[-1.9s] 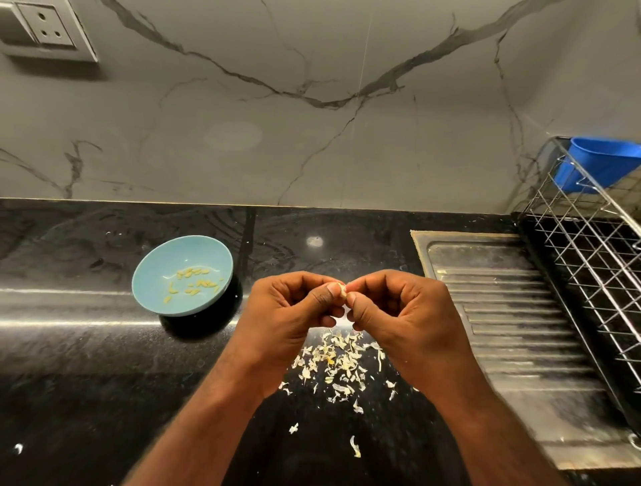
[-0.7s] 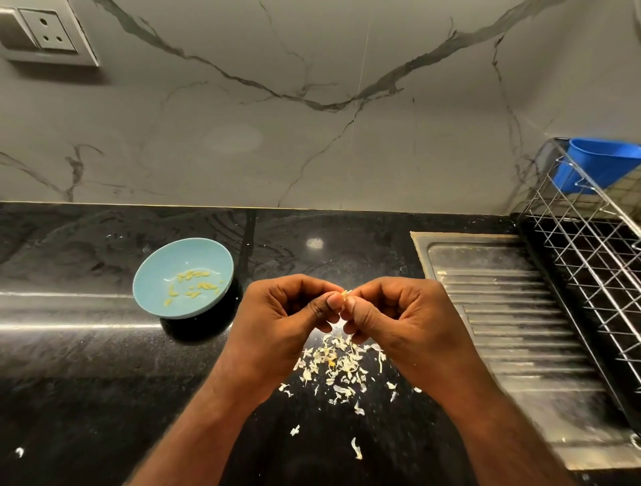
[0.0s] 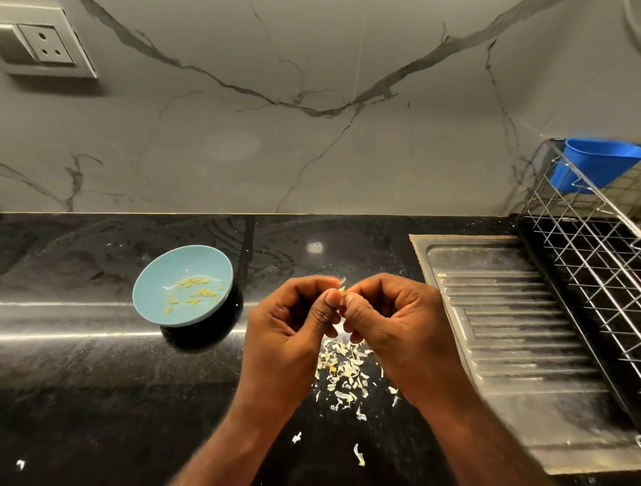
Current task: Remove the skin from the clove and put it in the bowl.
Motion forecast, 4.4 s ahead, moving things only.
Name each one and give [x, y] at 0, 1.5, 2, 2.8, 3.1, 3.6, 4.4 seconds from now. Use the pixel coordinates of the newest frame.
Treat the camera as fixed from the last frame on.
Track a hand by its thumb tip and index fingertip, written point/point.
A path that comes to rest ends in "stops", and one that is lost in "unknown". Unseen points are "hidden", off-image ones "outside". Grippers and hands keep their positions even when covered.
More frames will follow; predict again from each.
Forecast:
small pale garlic clove: [343, 291] [340, 295] [346, 301] [343, 299] [340, 299] [337, 305] [336, 304]
left hand: [339, 301]/[340, 281] [345, 304]/[343, 295] [357, 308]/[350, 293] [340, 304]/[343, 298] [339, 304]/[344, 304] [337, 312]/[340, 310] [334, 313]/[339, 308]
right hand: [336, 293]/[342, 305] [342, 300]/[340, 297] [344, 299]/[342, 305] [344, 307]/[343, 291] [341, 304]/[340, 297] [337, 311]/[339, 298] [340, 310]/[334, 298]

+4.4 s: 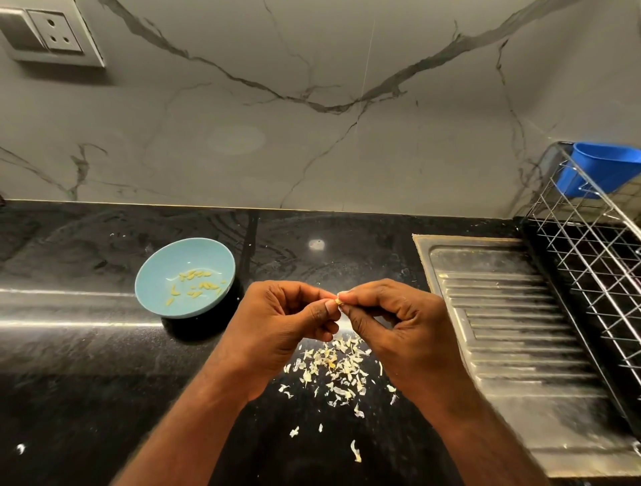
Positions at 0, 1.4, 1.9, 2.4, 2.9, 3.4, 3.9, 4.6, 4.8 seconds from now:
small pale garlic clove: [339, 301] [318, 309] [206, 274] [229, 266] [247, 259] [263, 254] [274, 259] [300, 308] [291, 306]
left hand: [336, 309]/[341, 304] [295, 318]/[297, 327] [254, 337]/[254, 328] [255, 339]/[263, 326] [262, 338]/[265, 331] [281, 312]/[279, 317] [275, 315]/[278, 319] [301, 315]/[300, 307] [289, 311]/[296, 303]
right hand: [342, 307]/[337, 294] [321, 309]/[321, 303] [205, 269]/[207, 269] [237, 283]/[235, 285] [237, 250]/[235, 257] [276, 258]/[274, 255] [276, 257]/[275, 261] [303, 306]/[297, 312] [295, 306]/[287, 313]

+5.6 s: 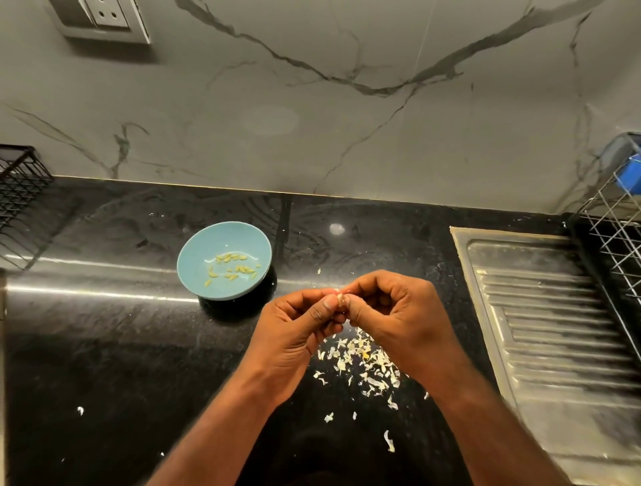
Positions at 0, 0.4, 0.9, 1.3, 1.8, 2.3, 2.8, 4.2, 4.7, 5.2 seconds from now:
small pale garlic clove: [340, 298] [351, 303] [347, 305] [332, 297] [226, 284] hidden hidden hidden hidden hidden
slender garlic clove: [329, 304] [329, 304] [329, 304] [329, 304] [329, 304] [329, 304] [329, 304] [331, 302] [375, 305] [396, 307]
left hand: [335, 305]/[344, 296] [348, 309]/[353, 297] [357, 312]/[356, 291] [339, 311]/[337, 292] [190, 245]/[233, 255] [276, 267]/[285, 259] [340, 322]/[340, 318] [324, 302]/[330, 305] [375, 308]/[375, 306] [395, 308]/[398, 314]
right hand: [341, 300]/[341, 297] [343, 303]/[350, 301] [347, 305]/[351, 308] [367, 294]/[358, 304] [343, 294]/[339, 304] [353, 319]/[367, 324] [382, 320]/[392, 317] [333, 299]/[332, 300] [376, 309]/[377, 298] [400, 305]/[400, 307]

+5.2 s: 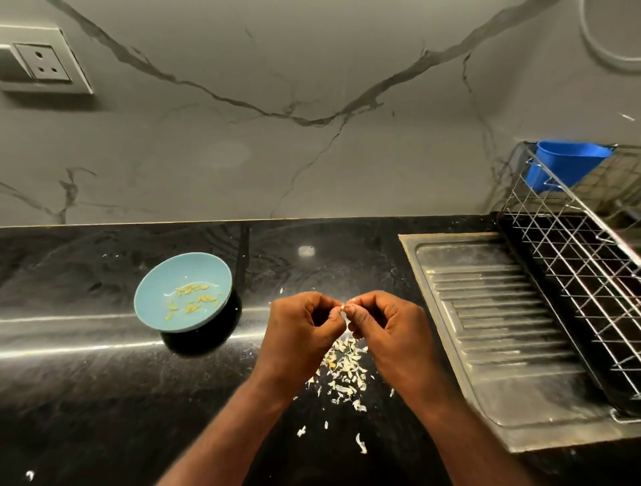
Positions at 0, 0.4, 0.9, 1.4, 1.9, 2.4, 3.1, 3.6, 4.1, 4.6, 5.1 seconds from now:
slender garlic clove: [343, 309] [340, 319] [338, 308] [331, 314] [329, 305] [337, 315] [334, 324] [327, 332] [330, 319] [333, 323] [327, 324]
left hand: [343, 309]/[345, 315] [343, 322]/[333, 328] [338, 314]/[339, 311] [328, 320]/[327, 323] [341, 312]/[331, 313] [331, 320]/[323, 319] [332, 326]/[338, 330] [329, 335]/[324, 346] [327, 322]/[327, 330] [331, 325]/[334, 331] [331, 326]/[329, 332]
right hand: [346, 306]/[345, 308] [343, 317]/[340, 320] [344, 305]/[339, 301] [333, 312]/[335, 308] [334, 310]/[332, 301] [344, 315]/[341, 303] [333, 329]/[334, 318] [332, 336]/[331, 325] [342, 319]/[335, 312] [335, 326]/[333, 316] [328, 332]/[326, 326]

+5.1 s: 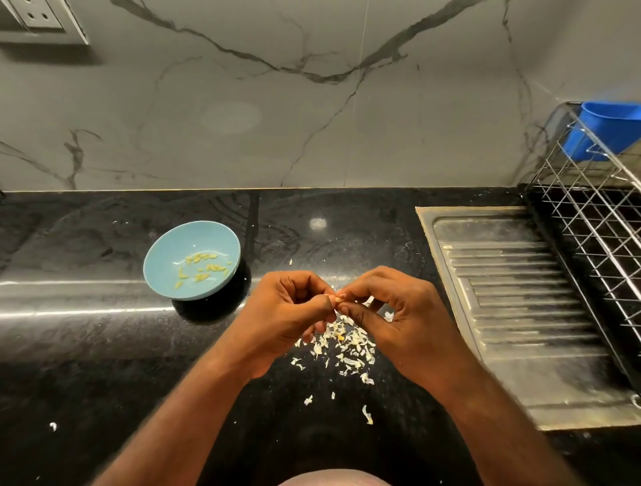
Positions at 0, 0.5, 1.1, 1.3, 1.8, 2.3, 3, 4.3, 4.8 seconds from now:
slender garlic clove: [337, 299] [358, 281] [353, 286] [348, 289] [344, 287] [351, 282] [345, 292] [347, 285] [358, 279]
left hand: [341, 301]/[339, 307] [352, 311]/[338, 315] [350, 291]/[354, 288] [345, 294]/[348, 294] [344, 292]/[337, 295] [341, 290]/[348, 286] [341, 291]/[343, 298] [340, 290]/[338, 297] [338, 276]/[344, 268]
right hand: [338, 307]/[336, 301] [366, 287]/[352, 279] [358, 286]/[350, 274] [352, 291]/[346, 278] [353, 287]/[346, 280] [358, 289]/[353, 276] [349, 293]/[342, 283] [352, 284]/[346, 276] [364, 277]/[356, 270]

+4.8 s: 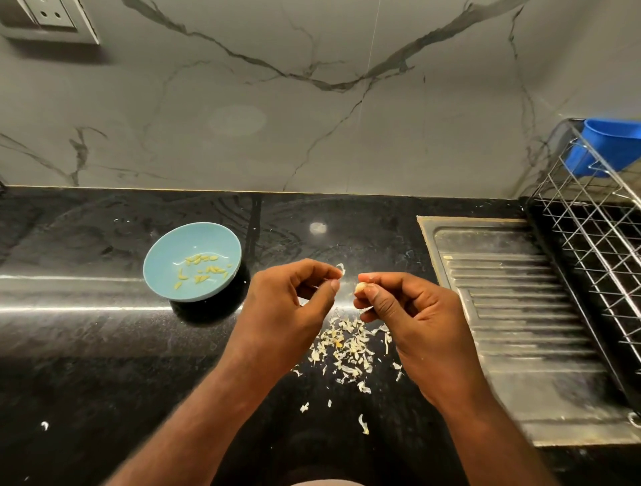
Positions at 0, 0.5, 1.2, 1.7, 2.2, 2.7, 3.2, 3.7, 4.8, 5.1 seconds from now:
slender garlic clove: [361, 288] [357, 284] [353, 290] [353, 291] [356, 293] [360, 289] [357, 296] [352, 302] [356, 298] [358, 299]
left hand: [341, 284]/[346, 276] [351, 290]/[358, 289] [361, 293]/[350, 300] [359, 291]/[353, 299] [355, 292]/[349, 300] [335, 287]/[341, 280] [355, 305]/[358, 306] [363, 308]/[354, 310] [349, 297]/[344, 294] [358, 303]/[359, 297]
right hand: [366, 286]/[359, 278] [360, 292]/[354, 268] [358, 296]/[351, 287] [359, 296]/[350, 275] [359, 297]/[354, 269] [366, 292]/[358, 277] [359, 308]/[354, 291] [352, 310]/[347, 292] [367, 297]/[356, 290] [365, 301]/[355, 291]

